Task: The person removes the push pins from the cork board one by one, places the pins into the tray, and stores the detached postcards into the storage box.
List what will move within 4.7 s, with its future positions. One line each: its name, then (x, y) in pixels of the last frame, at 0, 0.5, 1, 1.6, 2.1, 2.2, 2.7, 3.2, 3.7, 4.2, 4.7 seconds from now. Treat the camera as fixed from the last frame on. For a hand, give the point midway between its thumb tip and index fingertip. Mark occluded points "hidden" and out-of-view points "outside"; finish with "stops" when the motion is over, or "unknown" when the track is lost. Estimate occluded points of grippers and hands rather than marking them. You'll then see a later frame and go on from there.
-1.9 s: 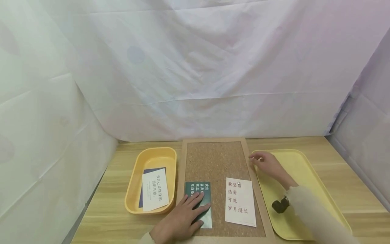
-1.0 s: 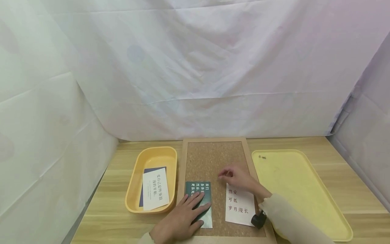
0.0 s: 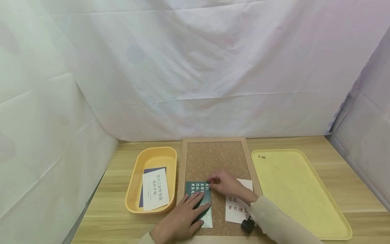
right hand: (208, 186) (208, 186) (206, 186) (206, 184) (203, 186) (202, 187) (201, 191) stops

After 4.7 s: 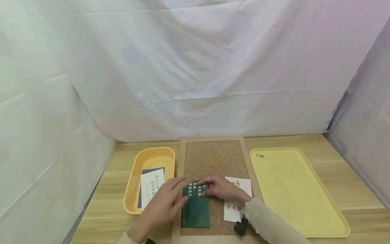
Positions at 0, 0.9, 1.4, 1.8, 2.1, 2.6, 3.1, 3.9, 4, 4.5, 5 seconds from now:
left hand: (190, 191) (152, 176) (142, 175) (137, 176) (135, 176) (135, 177) (139, 179) stops

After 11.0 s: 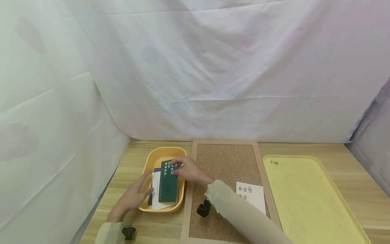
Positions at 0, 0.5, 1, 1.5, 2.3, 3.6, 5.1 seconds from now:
dark green postcard with white text: (169, 181) (168, 181) (167, 180) (166, 182) (164, 184) (162, 185) (162, 187)

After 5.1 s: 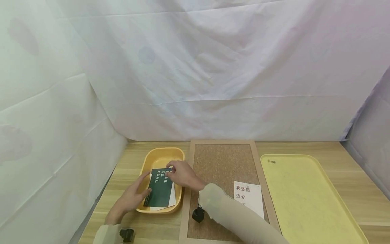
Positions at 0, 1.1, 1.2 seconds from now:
right hand: (165, 172) (170, 171) (173, 170)

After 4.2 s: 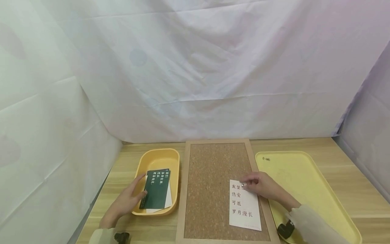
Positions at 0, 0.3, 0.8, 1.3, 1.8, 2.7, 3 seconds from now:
left hand: (145, 183) (145, 183) (144, 182) (143, 180) (151, 177) (191, 186) (207, 195)

